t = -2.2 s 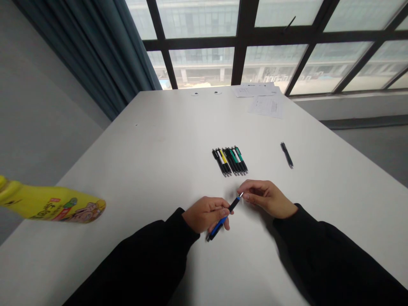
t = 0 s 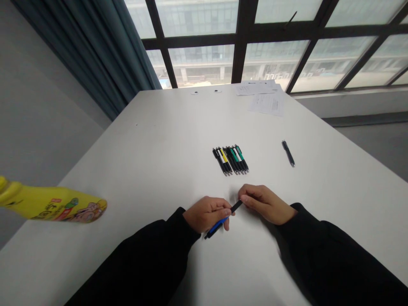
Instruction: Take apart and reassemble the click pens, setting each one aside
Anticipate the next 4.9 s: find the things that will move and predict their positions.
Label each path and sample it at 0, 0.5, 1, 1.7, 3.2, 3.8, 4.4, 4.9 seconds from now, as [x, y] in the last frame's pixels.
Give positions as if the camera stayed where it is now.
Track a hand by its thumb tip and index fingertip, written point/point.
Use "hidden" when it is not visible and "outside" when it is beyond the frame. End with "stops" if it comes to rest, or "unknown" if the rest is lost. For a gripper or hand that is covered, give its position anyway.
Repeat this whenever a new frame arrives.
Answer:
blue click pen: [224, 219] [225, 205] [239, 193] [246, 212] [284, 154] stops
left hand: [232, 213]/[232, 218] [227, 198]/[225, 199] [232, 204]/[228, 201] [258, 235]/[244, 220] [239, 203]/[233, 207] stops
right hand: [241, 196]/[247, 208] [239, 209]/[234, 195] [247, 187]/[243, 184] [245, 180]/[241, 192] [286, 165]/[291, 168] [292, 167]/[292, 167] [291, 168]/[293, 169] [288, 162]/[295, 159]

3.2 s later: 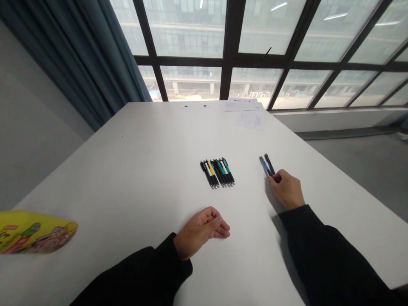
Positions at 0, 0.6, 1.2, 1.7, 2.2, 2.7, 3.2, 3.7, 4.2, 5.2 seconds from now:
green click pen: [228, 171] [228, 171] [228, 171] [228, 171] [228, 171] [228, 171] [226, 171] [224, 172] [229, 170] [218, 193]
left hand: [224, 218]/[219, 223] [224, 218]/[219, 223] [224, 219]/[219, 224] [224, 220]/[219, 225] [223, 220]/[219, 224] [225, 218]/[220, 224] [225, 218]/[220, 224] [225, 219]/[220, 223] [225, 219]/[219, 224] [200, 198]/[196, 197]
right hand: [269, 178]/[274, 180] [274, 179]/[274, 179] [273, 180]/[275, 181] [270, 175]/[276, 172] [269, 172]/[272, 172] [240, 183]/[240, 174] [224, 185]/[223, 180] [224, 187]/[221, 179] [239, 180]/[237, 181] [237, 194]/[236, 190]

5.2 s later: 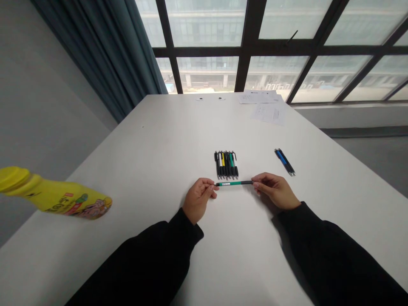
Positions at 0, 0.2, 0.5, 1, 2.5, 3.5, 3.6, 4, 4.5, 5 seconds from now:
left hand: [217, 185]/[213, 185] [218, 186]/[213, 185] [216, 185]/[212, 186] [215, 185]/[213, 189] [217, 183]/[214, 198] [213, 180]/[210, 202] [212, 180]/[209, 202] [211, 180]/[209, 205] [213, 181]/[210, 204] [213, 181]/[212, 197]
right hand: [253, 185]/[252, 182] [253, 185]/[252, 181] [253, 186]/[252, 186] [253, 184]/[255, 190] [254, 180]/[261, 196] [252, 181]/[259, 200] [252, 182]/[257, 201] [252, 182]/[259, 203] [254, 179]/[261, 201] [254, 179]/[258, 195]

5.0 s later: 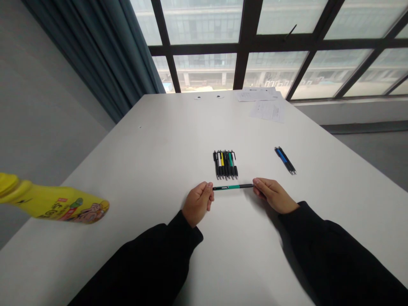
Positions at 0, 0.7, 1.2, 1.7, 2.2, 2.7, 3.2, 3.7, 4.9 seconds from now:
green click pen: [233, 187] [212, 219] [207, 210] [204, 209] [203, 206] [203, 206] [202, 206] [203, 205] [209, 202]
left hand: [211, 182]/[211, 198] [230, 210]/[218, 220] [229, 202]/[219, 220] [230, 204]/[220, 220] [227, 199]/[220, 219] [227, 199]/[219, 217] [227, 200]/[219, 218] [227, 200]/[219, 219] [234, 208]/[231, 205]
right hand: [253, 179]/[259, 196] [235, 200]/[242, 216] [233, 201]/[237, 219] [229, 206]/[236, 223] [229, 207]/[232, 219] [229, 209]/[232, 211] [229, 208]/[231, 210] [229, 208]/[232, 210] [231, 210]/[237, 207]

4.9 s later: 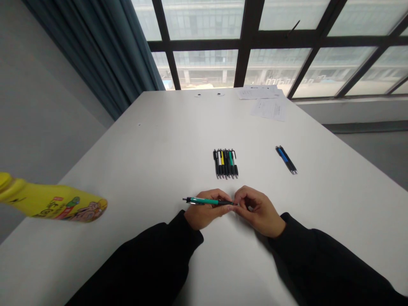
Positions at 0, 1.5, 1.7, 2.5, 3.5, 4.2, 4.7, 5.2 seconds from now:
green click pen: [208, 201] [213, 186] [214, 186] [216, 186] [212, 185] [212, 185] [214, 186] [210, 184]
thin ink refill: hidden hidden hidden hidden [241, 192] [241, 192] [243, 192] [253, 193]
small metal spring: hidden hidden hidden [241, 192] [259, 187] [249, 191] stops
silver pen tip cone: [235, 204] [249, 195] [245, 197] hidden [244, 195] stops
left hand: [234, 208]/[231, 204] [240, 193]/[235, 192] [239, 195]/[235, 192] [242, 194]/[238, 191] [237, 192]/[234, 191] [238, 192]/[234, 191] [241, 193]/[236, 191] [235, 187]/[232, 187]
right hand: [231, 210]/[237, 206] [252, 197]/[251, 195] [252, 198]/[248, 197] [247, 195]/[247, 194] [259, 189]/[262, 190] [256, 191]/[255, 193] [249, 194]/[249, 195] [267, 197]/[269, 199]

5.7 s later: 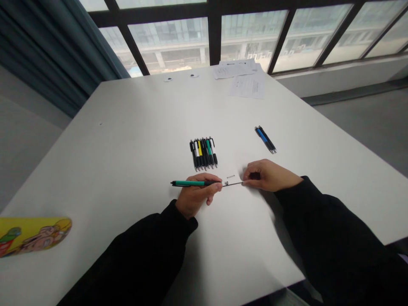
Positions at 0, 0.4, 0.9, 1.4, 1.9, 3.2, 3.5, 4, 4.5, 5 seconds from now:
green click pen: [195, 184] [217, 194] [228, 191] [233, 194] [232, 194] [236, 198] [236, 198] [235, 189] stops
thin ink refill: [231, 184] [233, 184] [233, 184] [233, 184] [233, 184] [234, 184] [234, 185] [259, 162] [264, 164] [264, 164]
left hand: [223, 186]/[222, 183] [244, 197]/[242, 197] [231, 197]/[228, 190] [224, 199]/[226, 196] [222, 197]/[225, 195] [229, 204]/[228, 195] [228, 203]/[228, 200] [231, 196]/[227, 196] [228, 193]/[225, 195] [228, 192]/[227, 195]
right hand: [244, 185]/[244, 183] [241, 208]/[237, 195] [248, 195]/[249, 189] [250, 196]/[254, 190] [249, 197]/[256, 189] [247, 185]/[245, 185] [248, 184]/[247, 185] [277, 157]/[274, 154] [283, 147]/[284, 155] [279, 148]/[282, 154]

